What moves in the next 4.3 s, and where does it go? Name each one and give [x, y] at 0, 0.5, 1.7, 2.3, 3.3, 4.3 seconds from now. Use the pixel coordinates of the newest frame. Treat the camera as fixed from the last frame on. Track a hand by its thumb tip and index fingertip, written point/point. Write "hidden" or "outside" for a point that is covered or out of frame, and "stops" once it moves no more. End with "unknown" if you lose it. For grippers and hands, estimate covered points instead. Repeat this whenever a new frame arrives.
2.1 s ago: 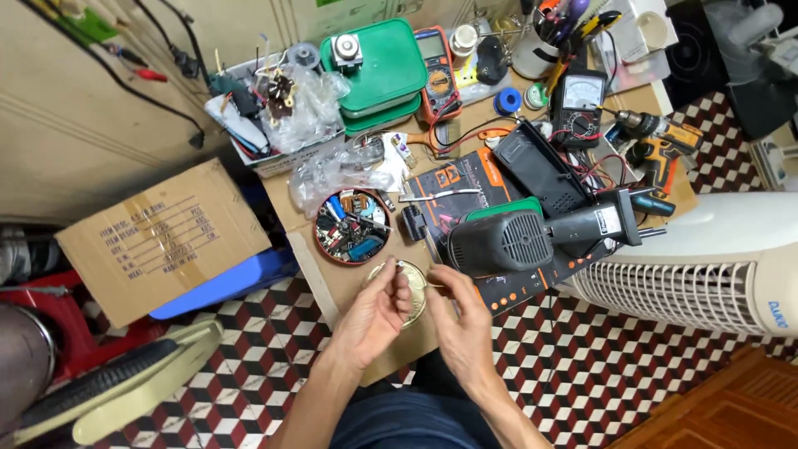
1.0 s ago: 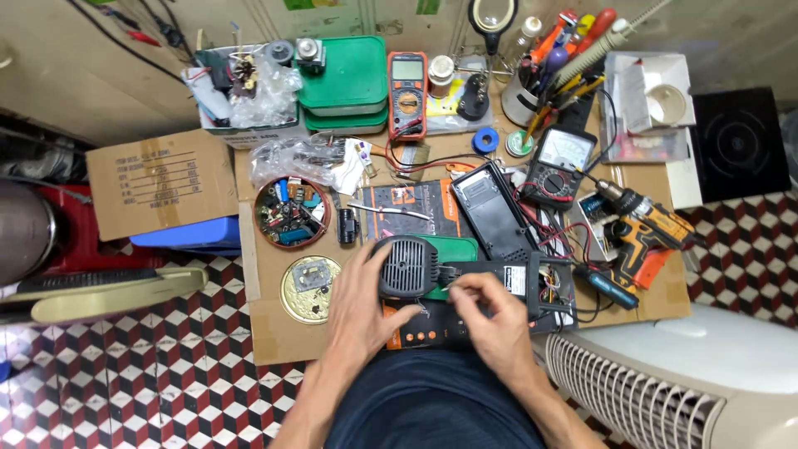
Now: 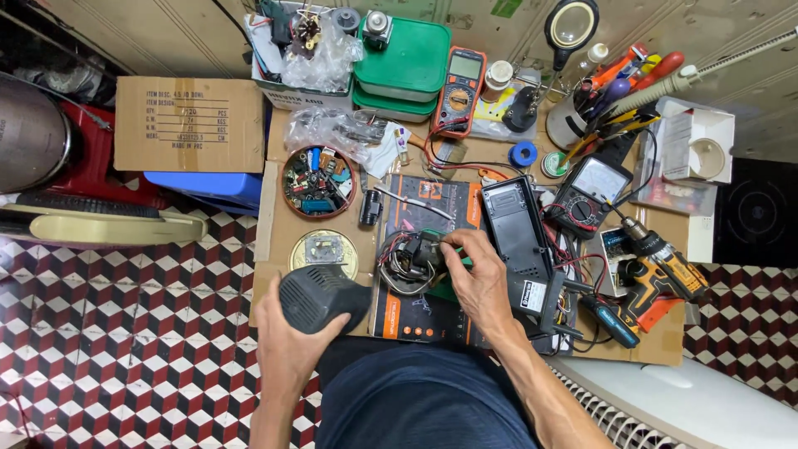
black vented motor cover: [322, 299] [349, 304] [368, 295] [368, 294] [379, 294] [395, 304]
left hand: [345, 320]/[271, 276] [366, 326]/[305, 273] [376, 323]/[324, 266] [375, 322]/[325, 266] [380, 320]/[335, 267] [388, 330]/[351, 276]
right hand: [445, 250]/[447, 241] [435, 246]/[440, 240] [426, 234]/[437, 232] [432, 224]/[460, 242] [420, 231]/[440, 228] [429, 219]/[451, 231]

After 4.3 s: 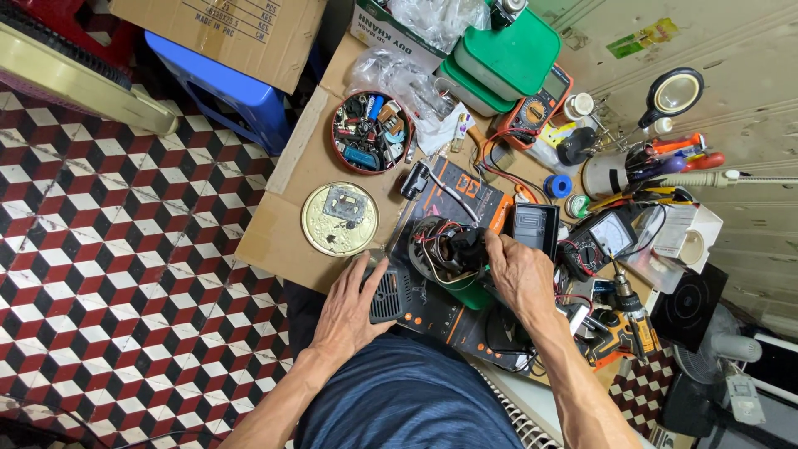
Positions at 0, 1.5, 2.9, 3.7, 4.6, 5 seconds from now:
small component with wire leads: hidden hidden hidden hidden [481, 249] [437, 230]
left hand: [392, 322]/[381, 258] [467, 263]/[478, 239] [451, 265]/[464, 241] [447, 260]/[465, 240] [469, 241]/[482, 222] [404, 171]/[411, 169]
right hand: [489, 235]/[497, 253] [490, 257]/[500, 257] [482, 266]/[481, 255] [486, 249]/[487, 237] [497, 262]/[500, 257] [476, 188]/[472, 193]

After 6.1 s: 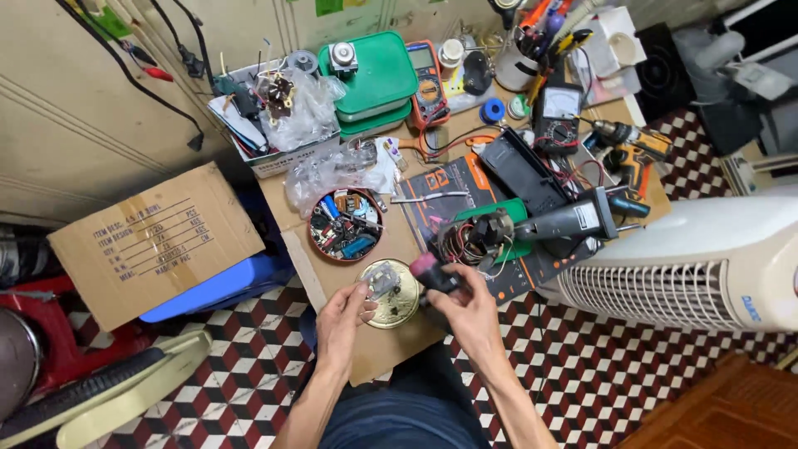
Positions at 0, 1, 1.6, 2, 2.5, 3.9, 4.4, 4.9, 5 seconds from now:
small black flashlight with pink head: [433, 273] [463, 292] [447, 296] [450, 297] [445, 296] [434, 305] [411, 320] [424, 315] [424, 313]
small component with wire leads: [372, 293] [384, 309] [368, 302] hidden hidden hidden [360, 302] [365, 314] [370, 315]
left hand: [358, 290]/[366, 289] [391, 317]/[395, 316] [366, 302]/[368, 304] [371, 307]/[372, 310] [394, 305]/[392, 310] [390, 313]/[385, 320] [361, 294]/[366, 299] [359, 321]/[363, 302] [360, 321]/[364, 301]
right hand: [429, 298]/[441, 274] [463, 307]/[471, 300] [446, 309]/[454, 304] [454, 313]/[455, 309] [448, 308]/[449, 308] [432, 318]/[436, 319] [406, 333]/[420, 329] [420, 335]/[436, 320] [421, 329]/[436, 314]

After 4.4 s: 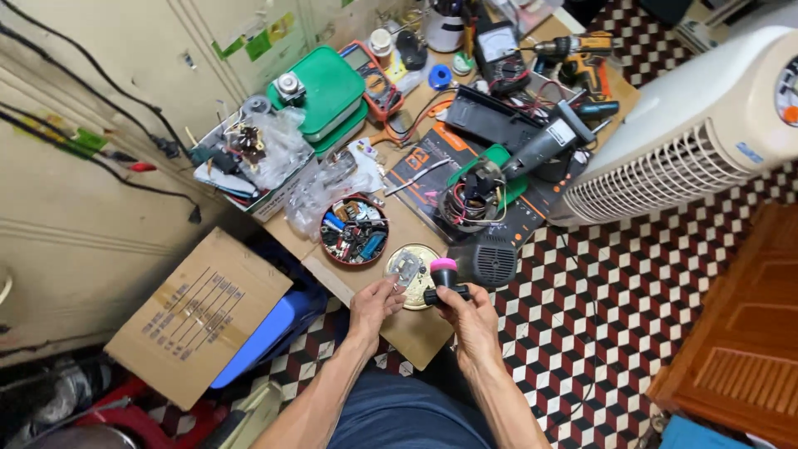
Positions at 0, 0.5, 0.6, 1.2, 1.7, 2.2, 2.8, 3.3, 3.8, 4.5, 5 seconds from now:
small black flashlight with pink head: [444, 281] [454, 273] [453, 270] [432, 246] [420, 234] [409, 223] [416, 212] stops
left hand: [392, 278]/[399, 282] [399, 299]/[396, 284] [400, 299]/[397, 282] [375, 282]/[379, 284] [366, 265]/[378, 270] [367, 245]/[355, 243] [343, 245]/[329, 242] [389, 283]/[385, 295] [440, 250]/[439, 253] [456, 229]/[443, 212] [432, 220]/[420, 214]
right hand: [442, 291]/[455, 284] [457, 289]/[467, 271] [455, 284]/[464, 266] [430, 259]/[435, 233] [388, 237]/[386, 231] [403, 241]/[399, 236] [372, 232]/[376, 227] [463, 194]/[455, 210] [559, 220]/[554, 218] [529, 154]/[521, 153] [512, 162]/[502, 146]

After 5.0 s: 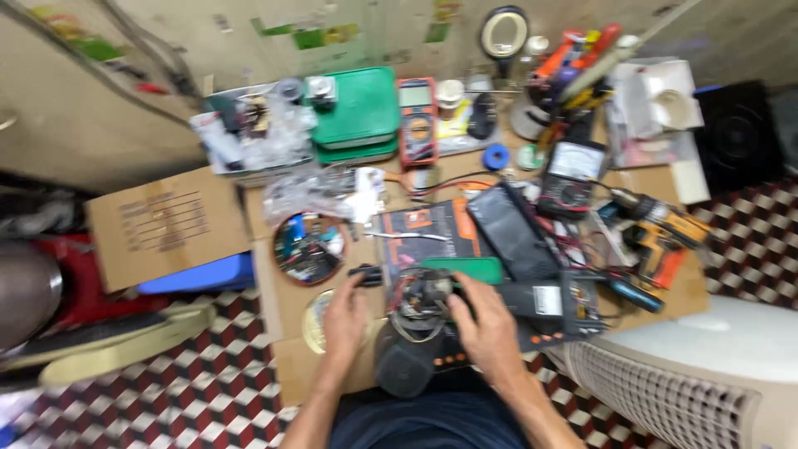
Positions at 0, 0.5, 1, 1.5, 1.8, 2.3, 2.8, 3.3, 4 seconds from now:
metal tweezers: hidden hidden hidden hidden hidden [632, 183] [520, 218] [436, 240] [474, 197]
thin white looped wire: hidden hidden hidden hidden hidden hidden [510, 228] [431, 279] [320, 250]
left hand: [360, 291]/[357, 275] [376, 289]/[375, 275] [389, 291]/[383, 272] [401, 283]/[388, 265] [392, 280]/[385, 266] [384, 283]/[388, 270] [390, 275]/[389, 260] [420, 271]/[433, 279] [329, 263]/[338, 259]
right hand: [448, 300]/[451, 275] [494, 332]/[497, 314] [600, 298]/[570, 313] [560, 214]/[562, 206] [557, 224]/[563, 220] [617, 191]/[615, 197] [556, 194]/[559, 192] [469, 201]/[473, 200] [494, 173]/[483, 180]

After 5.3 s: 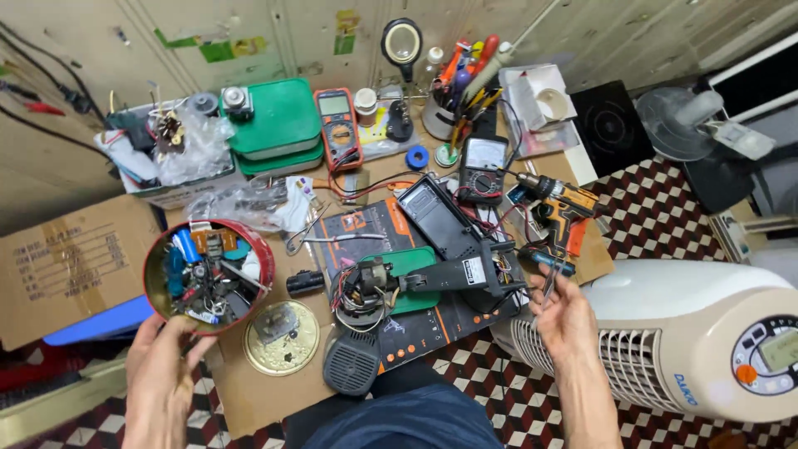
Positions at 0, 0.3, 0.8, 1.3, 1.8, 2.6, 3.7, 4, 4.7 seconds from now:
round red tin of electronic parts: [208, 274] [352, 255] [396, 285] [406, 280] [407, 272] [404, 272] [405, 279] stops
metal tweezers: [549, 284] [537, 284] [436, 304] [428, 261] [431, 259] [427, 275] [427, 232] [427, 221] [433, 274]
small round metal part: hidden hidden hidden hidden hidden hidden [450, 262] [418, 240] hidden
left hand: [191, 323]/[182, 304] [329, 303]/[330, 281] [381, 332]/[358, 300] [399, 326]/[371, 301] [401, 315]/[370, 295] [404, 315]/[370, 297] [404, 320]/[372, 302] stops
right hand: [560, 273]/[541, 266] [549, 310]/[544, 290] [465, 309]/[449, 291] [448, 267]/[436, 255] [468, 275]/[457, 263] [436, 278]/[423, 266] [460, 254]/[456, 259] [429, 243]/[427, 247] [458, 305]/[455, 296]

